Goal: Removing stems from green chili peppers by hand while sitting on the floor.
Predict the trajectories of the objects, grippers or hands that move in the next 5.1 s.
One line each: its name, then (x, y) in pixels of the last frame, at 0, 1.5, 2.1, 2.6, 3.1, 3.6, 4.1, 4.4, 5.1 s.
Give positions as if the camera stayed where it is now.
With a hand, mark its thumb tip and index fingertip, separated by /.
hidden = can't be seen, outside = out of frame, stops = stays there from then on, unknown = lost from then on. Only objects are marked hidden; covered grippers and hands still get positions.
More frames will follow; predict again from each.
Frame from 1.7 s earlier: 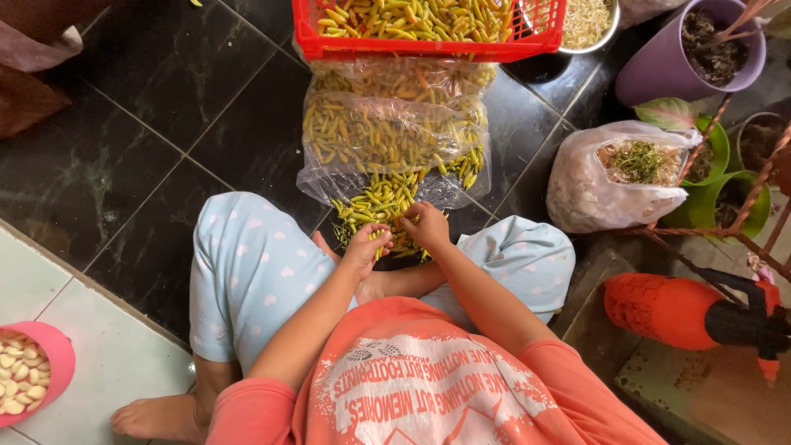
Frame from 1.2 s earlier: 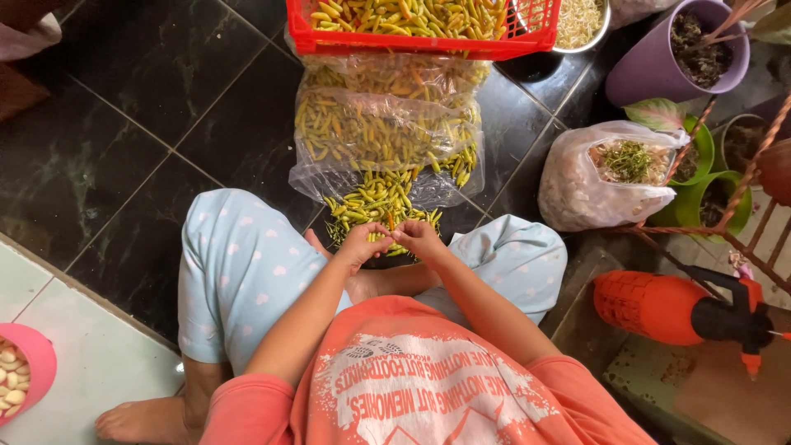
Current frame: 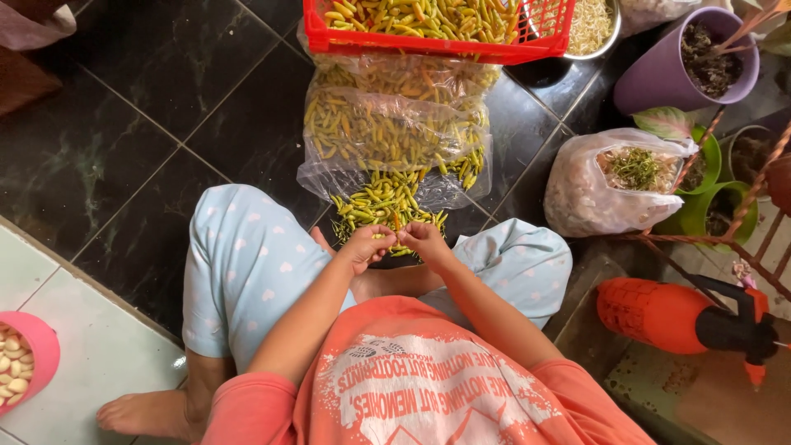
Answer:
left hand: (397, 238)/(393, 234) (387, 219)/(382, 218) outside (382, 225)/(376, 219) (391, 231)/(389, 225) (346, 210)/(344, 202) (389, 222)/(382, 214) (396, 241)/(390, 233) (383, 243)/(384, 242)
right hand: (395, 233)/(399, 238) (417, 201)/(412, 200) (400, 220)/(398, 224) (385, 227)/(394, 223) (389, 230)/(393, 225) (373, 222)/(377, 219) (381, 220)/(387, 216) (387, 221)/(392, 228) (355, 213)/(355, 206)

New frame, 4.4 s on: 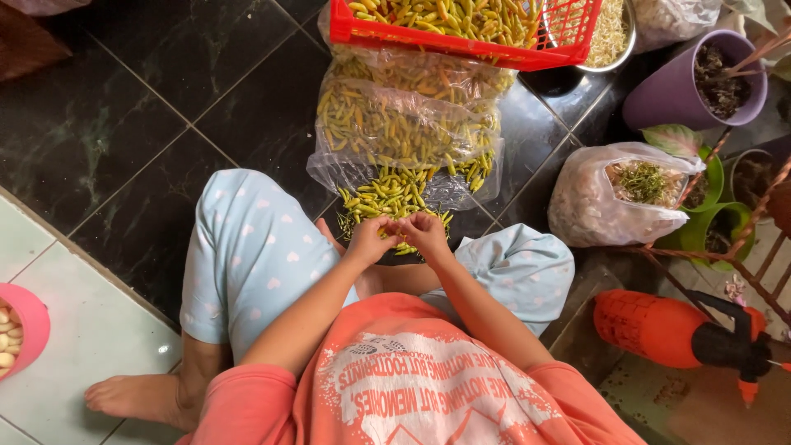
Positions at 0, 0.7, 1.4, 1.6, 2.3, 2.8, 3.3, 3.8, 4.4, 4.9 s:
handful of green chili peppers: hidden hidden hidden (387, 235) (377, 234) (374, 226) (372, 224) (388, 235) (385, 246) (384, 238)
left hand: (404, 239)/(399, 232) (390, 241)/(391, 240) (402, 231)/(401, 225) (401, 234)/(401, 227) (388, 212)/(383, 211) (386, 218)/(386, 216) (374, 209)/(376, 206) (407, 239)/(405, 231) (397, 233)/(399, 230) (402, 224)/(399, 222)
right hand: (397, 219)/(401, 227) (364, 209)/(365, 202) (403, 223)/(404, 224) (405, 218)/(407, 225) (389, 209)/(394, 209) (390, 228)/(390, 228) (394, 198)/(395, 195) (408, 231)/(407, 236) (396, 216)/(390, 206) (401, 220)/(404, 221)

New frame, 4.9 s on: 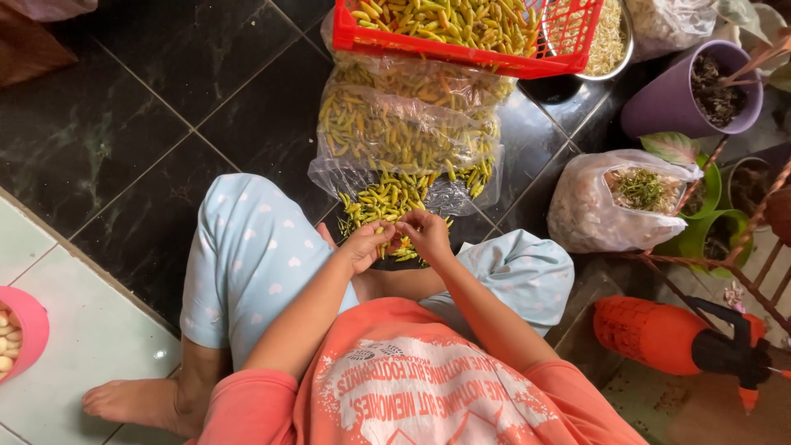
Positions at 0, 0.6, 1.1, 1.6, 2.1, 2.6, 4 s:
handful of green chili peppers: (381, 241) (365, 235) (376, 237) (374, 231) (377, 236) (374, 245) (369, 235)
left hand: (398, 227)/(396, 225) (371, 216)/(369, 218) (389, 218)/(385, 217) (381, 215)/(381, 215) (394, 227)/(390, 223) (391, 228)/(388, 228) (378, 217)/(376, 215)
right hand: (397, 222)/(400, 223) (384, 222)/(383, 216) (388, 209)/(390, 215) (395, 230)/(406, 225) (395, 226)/(400, 230) (388, 203)/(393, 201) (392, 196)/(396, 196)

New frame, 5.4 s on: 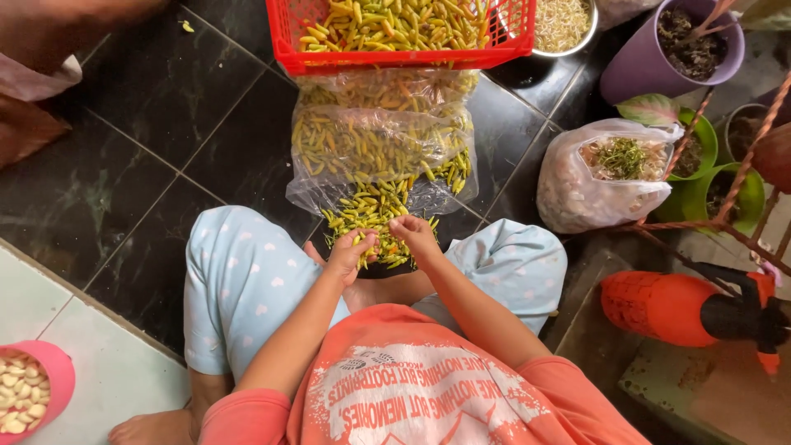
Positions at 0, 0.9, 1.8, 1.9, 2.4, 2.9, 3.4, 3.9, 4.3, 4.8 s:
handful of green chili peppers: hidden hidden hidden hidden hidden (375, 219) (372, 233) (367, 229) (367, 235) (372, 227)
left hand: (374, 235)/(375, 231) (373, 184)/(372, 184) (383, 220)/(382, 220) (385, 226)/(384, 228) (371, 225)/(375, 236) (388, 217)/(379, 213) (378, 225)/(375, 227) (363, 215)/(364, 214) (374, 220)/(374, 222) (387, 227)/(383, 220)
right hand: (389, 219)/(388, 226) (397, 208)/(401, 201) (383, 225)/(391, 224) (384, 229)/(392, 229) (407, 211)/(412, 205) (393, 214)/(395, 215) (385, 230)/(386, 235) (391, 217)/(401, 210) (388, 210)/(391, 206) (387, 223)/(387, 221)

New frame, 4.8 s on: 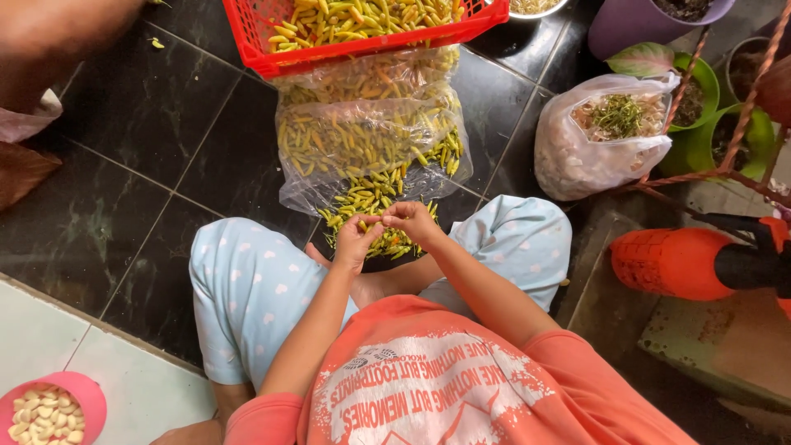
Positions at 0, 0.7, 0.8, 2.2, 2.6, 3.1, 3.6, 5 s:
handful of green chili peppers: (366, 226) (363, 227) (362, 217) (361, 228) (361, 229) (340, 228) (332, 230) (373, 243)
left hand: (380, 224)/(376, 218) (380, 225)/(374, 218) (378, 212)/(370, 206) (371, 214)/(368, 213) (378, 228)/(376, 223) (339, 210)/(339, 212) (331, 211)/(331, 211) (392, 239)/(390, 240)
right hand: (380, 220)/(380, 218) (378, 215)/(380, 213) (376, 205)/(377, 202) (368, 209)/(368, 206) (377, 220)/(376, 219) (412, 245)/(419, 207) (378, 207)/(374, 183) (394, 223)/(399, 227)

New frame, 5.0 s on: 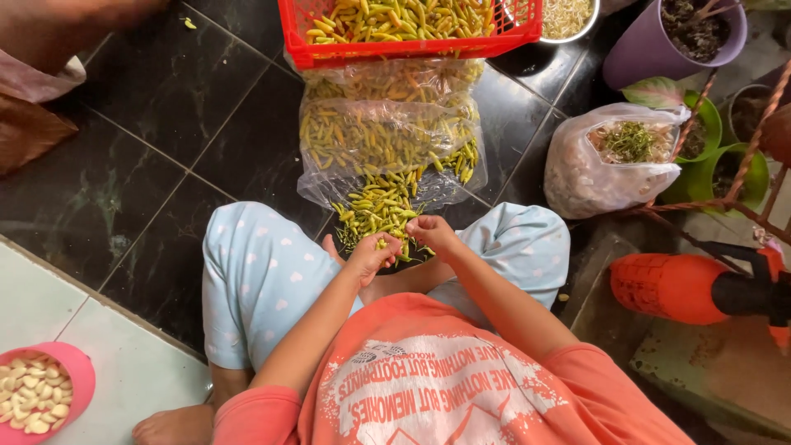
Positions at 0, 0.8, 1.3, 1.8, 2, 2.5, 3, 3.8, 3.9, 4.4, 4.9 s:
handful of green chili peppers: (382, 245) (373, 248) (376, 251) (373, 253) (372, 249) (373, 239) (374, 237) (353, 241) (351, 238) (363, 251) (370, 254)
left hand: (402, 243)/(400, 243) (392, 238)/(389, 241) (389, 238)/(390, 237) (382, 234)/(378, 236) (382, 234)/(379, 232) (387, 226)/(383, 223) (389, 222)/(388, 219) (357, 218)/(352, 219) (353, 215)/(348, 216) (368, 229)/(365, 230) (375, 234)/(373, 235)
right hand: (405, 227)/(409, 231) (391, 240)/(393, 237) (407, 223)/(414, 225) (409, 218)/(412, 215) (409, 213)/(411, 207) (395, 228)/(397, 220) (404, 219)/(405, 215) (556, 206)/(560, 203) (490, 192)/(490, 184) (389, 220)/(391, 213) (386, 209)/(390, 210)

